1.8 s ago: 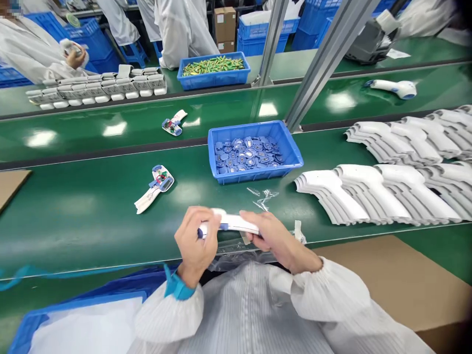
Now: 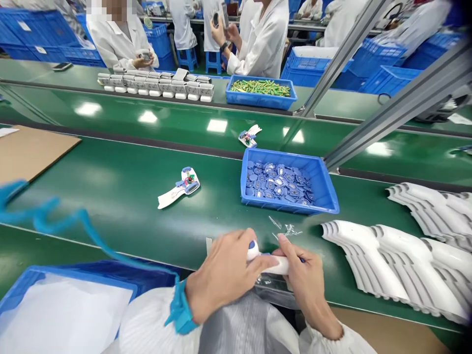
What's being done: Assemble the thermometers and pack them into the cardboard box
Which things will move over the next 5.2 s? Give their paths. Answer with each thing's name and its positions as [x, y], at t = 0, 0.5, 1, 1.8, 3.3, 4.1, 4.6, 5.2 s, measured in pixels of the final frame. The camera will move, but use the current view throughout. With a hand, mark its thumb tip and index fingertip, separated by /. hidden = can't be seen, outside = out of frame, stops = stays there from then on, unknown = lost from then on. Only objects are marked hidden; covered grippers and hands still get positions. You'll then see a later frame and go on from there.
white thermometer body: [267, 261] [194, 119] stops
thermometer body with electronics: [249, 136] [260, 136] [224, 159] [252, 237] [247, 258] [239, 241] [236, 230] [242, 218]
white thermometer shell half: hidden hidden hidden hidden [244, 253] [236, 236] [235, 226] [239, 215]
left hand: [270, 258]/[254, 254] [182, 120]/[180, 131] unknown
right hand: [278, 235]/[276, 258] [266, 140]/[270, 141] [226, 188]/[232, 181] [305, 246]/[310, 242] [246, 215]/[258, 245] [256, 203]/[250, 221] [251, 180]/[249, 174] [258, 211]/[253, 205]

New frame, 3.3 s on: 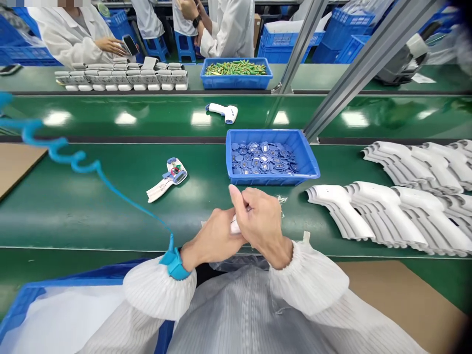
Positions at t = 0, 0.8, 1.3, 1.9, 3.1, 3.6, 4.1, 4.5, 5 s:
thermometer body with electronics: [236, 225] [227, 213] [226, 205] [228, 189] [252, 226] [243, 228] [244, 218] [243, 221] [246, 218]
white thermometer shell half: [236, 224] [227, 212] [226, 204] [226, 190] hidden hidden hidden hidden hidden
small blue cap: hidden hidden hidden [242, 179] [270, 241] [261, 248] [266, 236] [255, 236] [262, 231]
left hand: [248, 231]/[248, 228] [231, 225]/[220, 222] [218, 213]/[216, 207] [238, 194]/[235, 187] [238, 202]/[230, 217] [229, 186]/[227, 208] [229, 190]/[224, 208] [235, 196]/[228, 209] [233, 219]/[226, 215]
right hand: [232, 188]/[247, 213] [241, 177]/[239, 195] [238, 160]/[235, 155] [241, 180]/[238, 178] [252, 226]/[249, 224] [240, 232]/[240, 240] [253, 232]/[247, 225] [244, 232]/[243, 224] [249, 223]/[245, 217]

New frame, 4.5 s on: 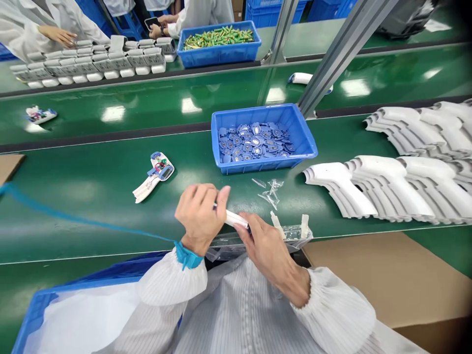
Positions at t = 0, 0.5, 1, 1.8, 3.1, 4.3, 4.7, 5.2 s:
thermometer body with electronics: [232, 217] [236, 212] [191, 70] stops
thermometer body with electronics: [155, 175] [155, 175] [155, 175] [190, 192] [237, 200] [233, 209] [228, 218] [229, 212]
white thermometer shell half: hidden hidden [331, 177] [331, 177] [335, 174] [221, 211] [216, 215] [210, 220]
small blue cap: [249, 229] [257, 223] hidden hidden hidden hidden hidden hidden
left hand: [224, 189]/[218, 204] [225, 213]/[218, 210] unknown
right hand: [238, 225]/[236, 217] [241, 216]/[238, 209] [218, 203]/[217, 198] [214, 200]/[211, 213] [338, 185]/[354, 182] [230, 202]/[234, 201] [215, 186]/[230, 210] [218, 180]/[226, 205]

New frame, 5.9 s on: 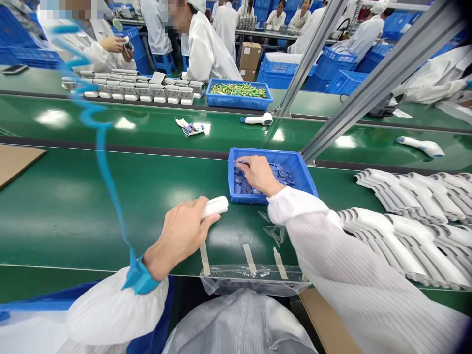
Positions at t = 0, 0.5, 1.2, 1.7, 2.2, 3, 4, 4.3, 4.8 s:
thermometer body with electronics: [214, 207] [239, 216] [251, 229] [258, 227] [261, 237] [260, 259] [235, 241] [181, 122] [267, 148]
thermometer body with electronics: [190, 127] [190, 127] [190, 127] [190, 127] [190, 127] [190, 127] [190, 127] [268, 128] [267, 135]
white thermometer shell half: [214, 206] [234, 212] hidden hidden hidden hidden hidden hidden hidden
small blue cap: [240, 165] [249, 199] [259, 214] [266, 222] [274, 239] hidden [243, 239] hidden hidden
left hand: [217, 214]/[209, 212] [244, 217]/[241, 209] [251, 229]/[250, 214] [254, 232]/[247, 227] [258, 242]/[253, 238] [221, 238]/[222, 251] [205, 209]/[189, 223] [147, 115]/[153, 136] [196, 176]/[188, 173]
right hand: [239, 167]/[237, 167] [261, 206]/[248, 204] [260, 222]/[246, 216] [260, 226]/[252, 224] [266, 244]/[262, 238] [259, 240]/[260, 252] [246, 223]/[243, 217] [276, 135]/[273, 134] [263, 121]/[272, 131]

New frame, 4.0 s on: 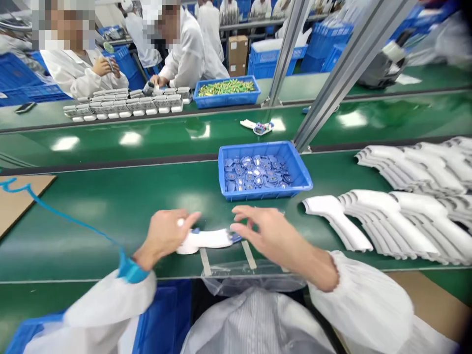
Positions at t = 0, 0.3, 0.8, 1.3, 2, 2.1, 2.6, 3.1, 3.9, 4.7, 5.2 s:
thermometer body with electronics: [206, 239] [153, 134] [231, 146] stops
thermometer body with electronics: [257, 127] [251, 121] [252, 128] [235, 218] [237, 234] [242, 240] [241, 235] [239, 239] [227, 244] [198, 216] [217, 243]
white thermometer shell half: [333, 211] [333, 211] [333, 211] [333, 211] [333, 211] [330, 211] [285, 223] [237, 235] [225, 244] [197, 214] [217, 243]
small blue cap: hidden hidden hidden hidden hidden hidden hidden hidden hidden [230, 165] [233, 206]
left hand: [197, 211]/[183, 226] [131, 131]/[141, 149] [185, 181]/[179, 179] [243, 222]/[235, 218] [236, 230]/[230, 226] [238, 232]/[236, 230] [240, 224]/[243, 228] [244, 244]/[238, 232] [240, 248]/[234, 246] [209, 212]/[207, 214] [228, 216]/[229, 225]
right hand: [235, 220]/[234, 215] [260, 128]/[258, 127] [247, 116]/[259, 124] [256, 217]/[259, 233] [297, 220]/[306, 211] [320, 219]/[338, 209] [299, 231]/[307, 220] [245, 239]/[243, 232] [230, 207]/[233, 230] [232, 168]/[228, 167] [236, 207]/[230, 203]

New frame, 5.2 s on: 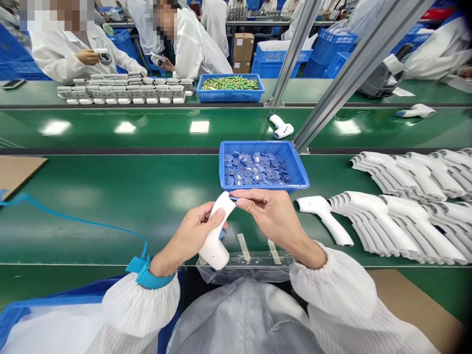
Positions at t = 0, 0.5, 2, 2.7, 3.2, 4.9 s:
thermometer body with electronics: [218, 231] [226, 220] [232, 228] [216, 226] [167, 130] [223, 120]
small blue cap: [233, 198] [245, 200] [250, 244] hidden hidden hidden
left hand: [228, 208]/[227, 217] [236, 219]/[235, 213] [226, 203]/[220, 220] [210, 191]/[201, 211] [146, 116]/[146, 132] [230, 265]/[233, 260]
right hand: [236, 200]/[230, 195] [247, 206]/[241, 194] [234, 228]/[233, 230] [214, 230]/[216, 236] [277, 224]/[286, 207] unknown

